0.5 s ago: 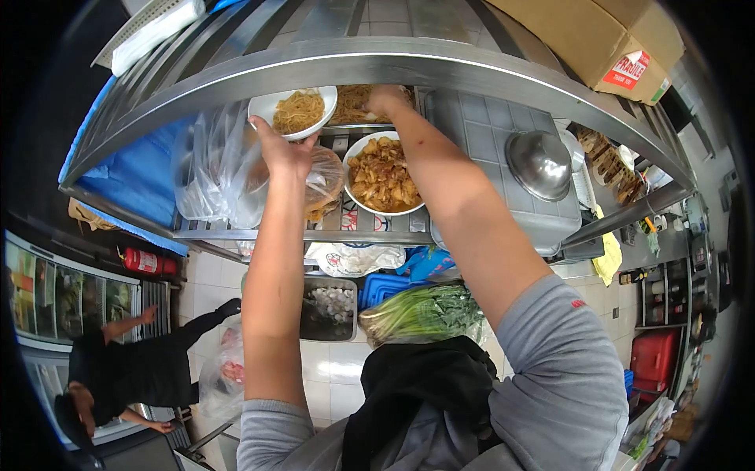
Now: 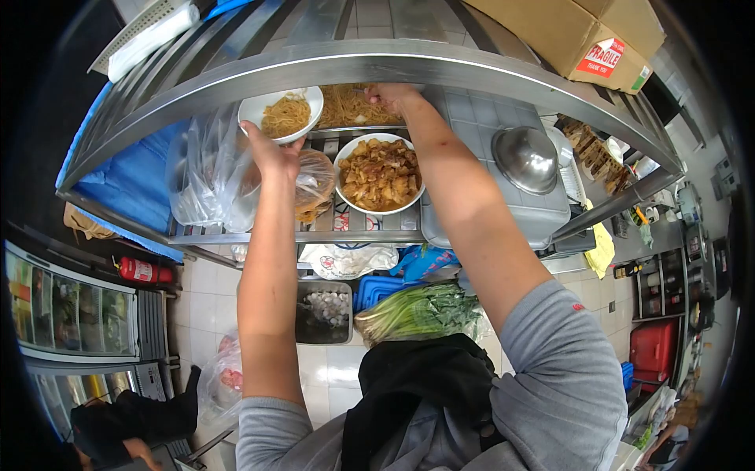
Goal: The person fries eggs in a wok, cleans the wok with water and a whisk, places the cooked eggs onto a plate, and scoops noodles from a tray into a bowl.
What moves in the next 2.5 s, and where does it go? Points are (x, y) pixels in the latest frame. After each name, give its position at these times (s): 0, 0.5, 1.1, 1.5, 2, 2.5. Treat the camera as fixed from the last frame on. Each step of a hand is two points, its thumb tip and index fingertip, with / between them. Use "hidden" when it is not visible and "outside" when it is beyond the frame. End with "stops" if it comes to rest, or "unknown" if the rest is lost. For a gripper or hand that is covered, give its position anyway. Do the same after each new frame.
small white bowl of noodles: (282, 114) (315, 102) (325, 103) (292, 105) (275, 119) (312, 111)
left hand: (243, 124)/(264, 112) (278, 103)/(301, 100) (286, 104)/(311, 100) (252, 105)/(276, 95) (233, 125)/(258, 112) (273, 108)/(299, 104)
right hand: (365, 89)/(366, 89) (366, 31)/(368, 40) (356, 47)/(360, 52) (401, 70)/(405, 72) (396, 80)/(396, 84) (351, 52)/(345, 58)

